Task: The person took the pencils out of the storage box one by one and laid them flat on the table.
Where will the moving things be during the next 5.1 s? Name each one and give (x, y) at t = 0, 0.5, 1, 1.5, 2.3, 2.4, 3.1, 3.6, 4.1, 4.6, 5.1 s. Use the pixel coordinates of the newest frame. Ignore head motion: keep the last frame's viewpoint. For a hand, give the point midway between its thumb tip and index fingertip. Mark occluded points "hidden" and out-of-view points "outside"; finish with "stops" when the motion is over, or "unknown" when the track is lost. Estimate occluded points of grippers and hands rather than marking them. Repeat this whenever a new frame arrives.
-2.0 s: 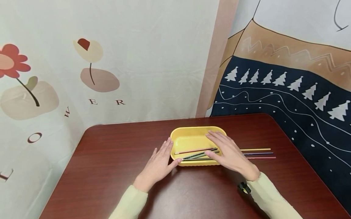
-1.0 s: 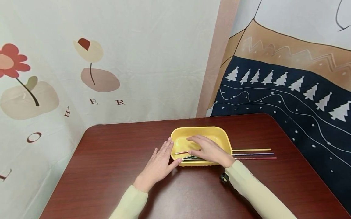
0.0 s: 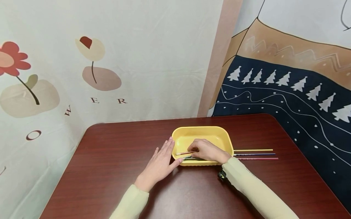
red pencil: (197, 151) (198, 154) (199, 154) (201, 149) (207, 144) (208, 144) (220, 146) (230, 148) (239, 151) (249, 153) (256, 157)
right hand: (184, 154) (186, 156) (186, 155) (188, 151) (195, 146) (197, 146) (209, 148) (219, 150) (227, 152) (237, 155) (244, 158)

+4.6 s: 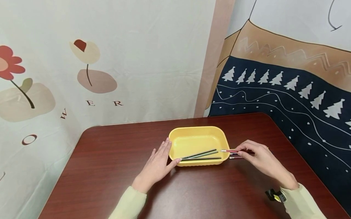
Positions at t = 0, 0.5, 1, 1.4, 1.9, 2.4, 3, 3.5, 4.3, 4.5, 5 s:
red pencil: (244, 151) (251, 155) (255, 158) (256, 159) (254, 160) stops
right hand: (233, 154) (239, 157) (243, 159) (244, 160) (241, 162) (241, 162) (241, 162) (240, 163) (242, 162) (243, 159) (239, 155)

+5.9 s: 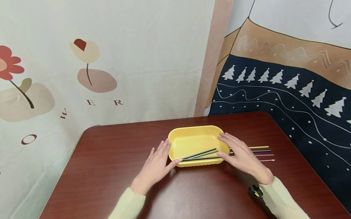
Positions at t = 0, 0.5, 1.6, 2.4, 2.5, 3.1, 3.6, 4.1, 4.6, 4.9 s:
black pencil: (197, 153) (197, 153) (197, 153) (197, 155) (197, 155) (198, 155) (198, 155) (200, 149) (203, 145) (207, 145)
right hand: (213, 147) (198, 147) (185, 152) (187, 158) (187, 158) (188, 158) (188, 157) (189, 152) (193, 147) (198, 147)

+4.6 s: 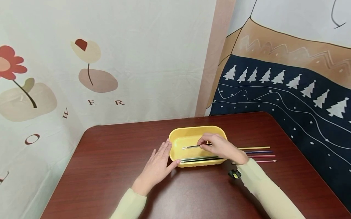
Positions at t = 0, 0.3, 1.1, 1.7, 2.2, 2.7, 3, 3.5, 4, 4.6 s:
black pencil: (204, 145) (208, 145) (222, 147) (235, 150) (242, 153) (249, 157) (252, 160) (255, 163) (256, 165) (257, 166)
right hand: (194, 147) (198, 147) (213, 149) (225, 152) (232, 155) (238, 159) (242, 161) (245, 164) (245, 166) (245, 167)

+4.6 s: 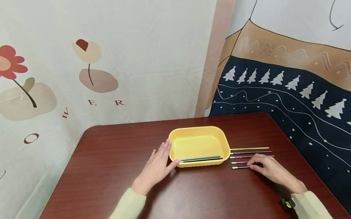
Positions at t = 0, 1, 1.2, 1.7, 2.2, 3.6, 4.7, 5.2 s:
right hand: (245, 167) (245, 167) (244, 167) (245, 164) (235, 153) (190, 148) (187, 160) (189, 161)

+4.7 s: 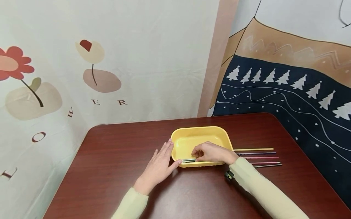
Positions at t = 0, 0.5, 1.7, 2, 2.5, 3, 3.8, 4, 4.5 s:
light green pencil: (202, 158) (202, 159) (201, 153) (201, 153) (201, 153) (202, 152) (205, 146) (206, 146) (213, 145)
right hand: (190, 160) (191, 161) (190, 152) (191, 154) (192, 155) (192, 154) (195, 149) (197, 148) (204, 147)

